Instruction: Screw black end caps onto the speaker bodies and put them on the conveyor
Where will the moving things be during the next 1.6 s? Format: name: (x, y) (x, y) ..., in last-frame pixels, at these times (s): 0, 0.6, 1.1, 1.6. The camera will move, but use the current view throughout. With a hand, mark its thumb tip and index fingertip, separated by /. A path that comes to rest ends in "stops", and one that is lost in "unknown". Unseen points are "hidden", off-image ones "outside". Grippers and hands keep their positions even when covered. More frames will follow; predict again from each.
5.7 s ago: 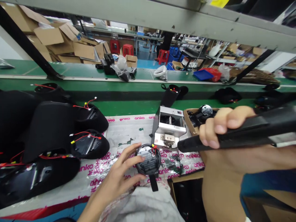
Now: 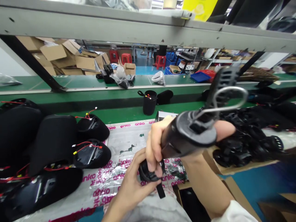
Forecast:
black electric screwdriver: (180, 137) (247, 151) (200, 162) (199, 159)
black cylindrical speaker with strap: (149, 171) (137, 149) (120, 104) (120, 105)
black cylindrical speaker with strap: (149, 102) (149, 102) (149, 102) (150, 96)
left hand: (156, 177)/(151, 156) (136, 147)/(130, 136) (123, 98)/(113, 95) (148, 106)/(137, 100)

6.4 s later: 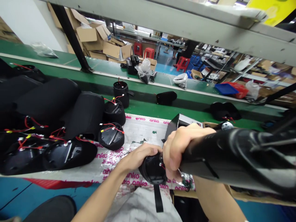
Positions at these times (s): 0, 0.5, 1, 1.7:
black electric screwdriver: (222, 155) (219, 156) (221, 151) (229, 156)
black cylindrical speaker with strap: (154, 168) (154, 168) (154, 168) (160, 167)
right hand: (196, 149)/(173, 169) (192, 149)/(168, 173) (197, 140)/(173, 167) (278, 180)/(204, 145)

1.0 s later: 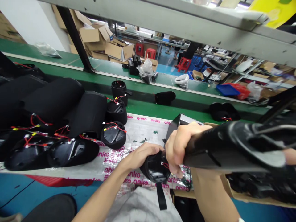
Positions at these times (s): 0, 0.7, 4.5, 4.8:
black electric screwdriver: (222, 148) (230, 155) (264, 195) (254, 180)
left hand: (160, 145)/(166, 157) (154, 155)/(163, 151) (170, 184)/(155, 149) (170, 184)/(155, 150)
right hand: (199, 138)/(175, 163) (279, 179)/(205, 145) (286, 179)/(226, 197) unknown

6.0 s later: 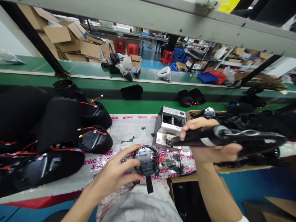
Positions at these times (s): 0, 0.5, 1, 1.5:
black electric screwdriver: (203, 137) (200, 147) (190, 173) (184, 167)
left hand: (141, 174)/(139, 166) (143, 175)/(141, 164) (144, 177)/(141, 161) (145, 179)/(141, 160)

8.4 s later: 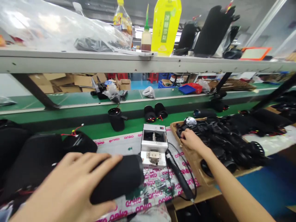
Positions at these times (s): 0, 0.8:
black cylindrical speaker body: (118, 178) (134, 186)
black round end cap: (182, 133) (159, 197)
left hand: (116, 200)/(127, 166) (147, 211)/(146, 209)
right hand: (176, 133)/(177, 129) (153, 204)/(157, 192)

